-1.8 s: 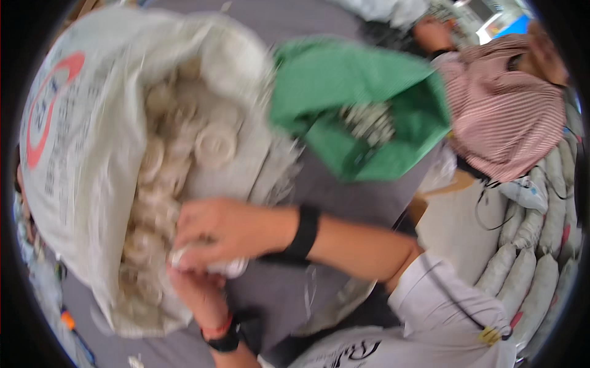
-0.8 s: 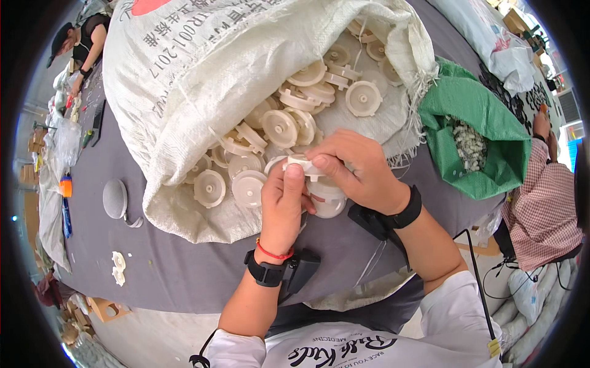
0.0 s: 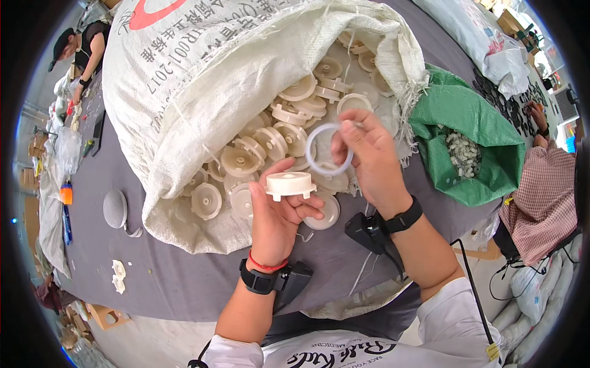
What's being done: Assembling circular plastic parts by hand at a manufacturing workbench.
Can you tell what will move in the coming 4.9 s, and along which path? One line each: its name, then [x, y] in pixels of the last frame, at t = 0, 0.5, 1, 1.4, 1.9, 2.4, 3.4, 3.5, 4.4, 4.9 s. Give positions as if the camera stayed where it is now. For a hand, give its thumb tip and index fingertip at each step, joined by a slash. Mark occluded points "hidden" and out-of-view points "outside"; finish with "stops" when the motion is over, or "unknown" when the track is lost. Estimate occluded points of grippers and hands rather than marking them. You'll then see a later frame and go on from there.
cream round plastic cap: [290, 185] [298, 194] [276, 196] [295, 190] [320, 196] [316, 200] [438, 261] [434, 269] hidden hidden
translucent silicone ring: [329, 149] [312, 153] [340, 152] [373, 152] [500, 241] hidden hidden hidden hidden hidden
left hand: [246, 180]/[295, 165] [275, 180]/[302, 170] [275, 196]/[292, 181] [287, 195]/[300, 183] [318, 198]/[323, 182] [313, 204]/[319, 186] [436, 263]/[438, 249] [432, 266]/[433, 252] [419, 242]/[425, 228] [420, 239]/[425, 226]
right hand: [347, 123]/[338, 131] [316, 187]/[308, 180] [302, 193]/[294, 185] [377, 175]/[381, 139] [482, 258]/[493, 251] [450, 255]/[461, 250] [410, 220]/[409, 220] [409, 216]/[409, 215] [486, 118]/[488, 120] unknown

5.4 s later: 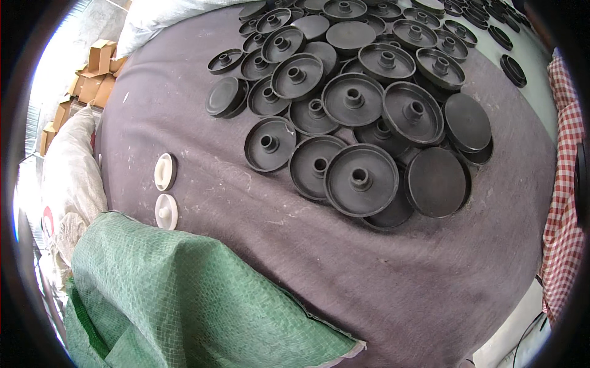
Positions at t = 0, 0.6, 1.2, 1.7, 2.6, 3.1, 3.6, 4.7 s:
cream round plastic cap: hidden hidden outside [156, 362] [152, 351] [149, 360] [156, 362] [143, 361]
left hand: outside/[307, 356] outside outside [150, 361]/[157, 350] [146, 354]/[151, 349] [143, 363]/[142, 350] outside/[146, 359] [129, 358]/[137, 356]
right hand: outside [421, 303]/[425, 300] outside [147, 360]/[153, 361] [144, 354]/[155, 362] outside [156, 358]/[155, 366] [141, 364]/[138, 350]

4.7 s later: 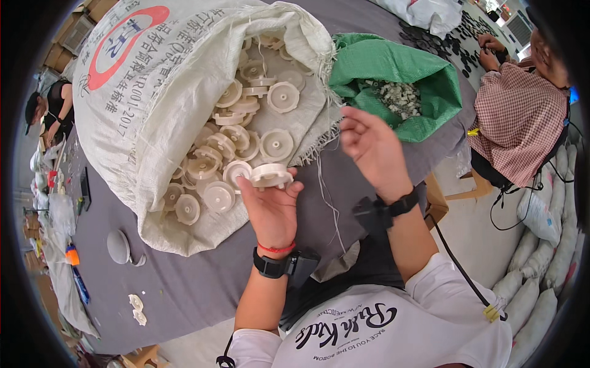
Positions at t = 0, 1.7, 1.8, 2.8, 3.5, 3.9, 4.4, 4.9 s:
cream round plastic cap: [271, 176] hidden hidden [312, 171] stops
cream round plastic cap: [277, 144] [271, 175] [271, 179] [309, 231] [313, 248] [319, 255] [330, 234] [318, 227]
left hand: [237, 180]/[268, 166] [270, 171]/[275, 166] [270, 175]/[276, 169] [309, 239]/[301, 224] [314, 253]/[310, 232] [315, 256]/[308, 222] [327, 236]/[318, 209] [309, 229]/[322, 214]
right hand: [363, 114]/[344, 113] [299, 176]/[296, 167] [299, 181]/[296, 173] [334, 237]/[328, 225] [337, 258]/[338, 255] [332, 239]/[330, 238] [353, 226]/[346, 231] [406, 185]/[402, 188]

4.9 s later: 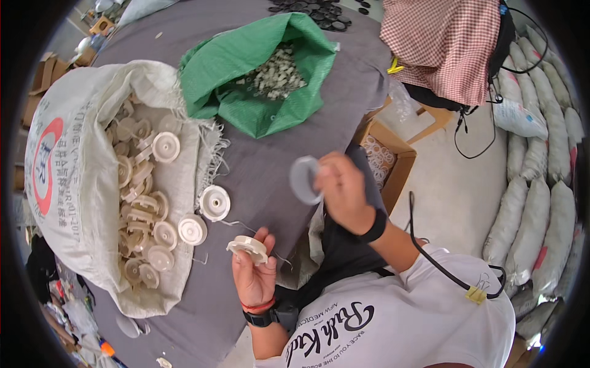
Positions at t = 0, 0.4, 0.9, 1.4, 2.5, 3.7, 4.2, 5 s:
cream round plastic cap: [248, 248] [254, 238] [264, 251] [256, 262] [236, 247] [229, 252] [283, 276] hidden
translucent silicone ring: [306, 179] [404, 151] hidden hidden hidden hidden hidden hidden
left hand: [238, 255]/[247, 235] [244, 243]/[256, 227] [260, 254]/[255, 235] [253, 265]/[250, 250] [239, 250]/[226, 241] [217, 252]/[223, 243] [269, 273]/[276, 264] [247, 280]/[232, 257]
right hand: [325, 168]/[325, 171] [412, 151]/[414, 151] [276, 236]/[269, 241] [255, 254]/[253, 259] [253, 219]/[256, 239] [305, 69]/[268, 82] [225, 185]/[234, 171] [306, 255]/[297, 244]

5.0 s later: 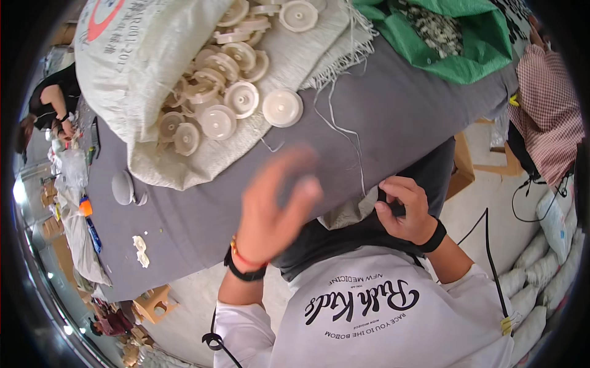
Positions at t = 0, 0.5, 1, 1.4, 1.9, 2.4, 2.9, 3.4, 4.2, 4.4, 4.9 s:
cream round plastic cap: [282, 108] [328, 143] [335, 173] [348, 150] [336, 152] [353, 152] [332, 158] [334, 155] [351, 157] [354, 160] [296, 134]
translucent silicone ring: hidden hidden hidden [351, 150] [423, 123] hidden hidden hidden hidden hidden hidden
left hand: [322, 196]/[317, 162] [328, 162]/[308, 118] [346, 186]/[322, 151] [329, 156]/[331, 121] [325, 151]/[326, 116] [348, 157]/[364, 147] [332, 155]/[331, 144] [330, 160]/[333, 139] [339, 165]/[346, 147] [336, 165]/[346, 146] [296, 144]/[299, 125]
right hand: [377, 202]/[384, 186] [345, 152]/[347, 121] [355, 171]/[353, 159] [362, 144]/[356, 126] [444, 120]/[435, 109] [478, 157]/[479, 147] [365, 167]/[356, 149] [361, 170]/[361, 157] [366, 146]/[362, 148] [367, 145]/[363, 145] [350, 159]/[347, 168]

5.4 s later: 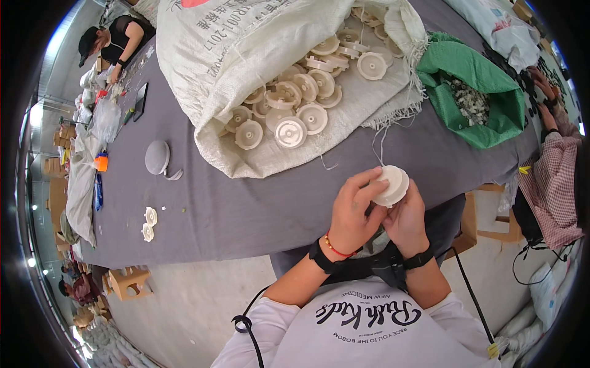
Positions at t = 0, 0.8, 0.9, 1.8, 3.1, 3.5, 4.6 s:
cream round plastic cap: [389, 186] [328, 171] [291, 177] [168, 202] [168, 202] [168, 202] hidden
cream round plastic cap: [372, 65] [372, 65] [372, 65] [372, 65] [296, 114] [301, 111] [287, 117]
small white plastic plug: [365, 171] [380, 189] [387, 190] hidden hidden hidden hidden
left hand: [381, 202]/[382, 183] [320, 171]/[326, 162] [285, 181]/[286, 168] [316, 193]/[313, 181] [302, 121]/[296, 116] [294, 122]/[292, 109] [284, 116]/[298, 106]
right hand: [403, 176]/[385, 175] [383, 173]/[367, 176] [389, 174]/[376, 175] [443, 104]/[428, 94] [325, 108]/[328, 106] [332, 104]/[333, 112] [335, 82]/[326, 71]

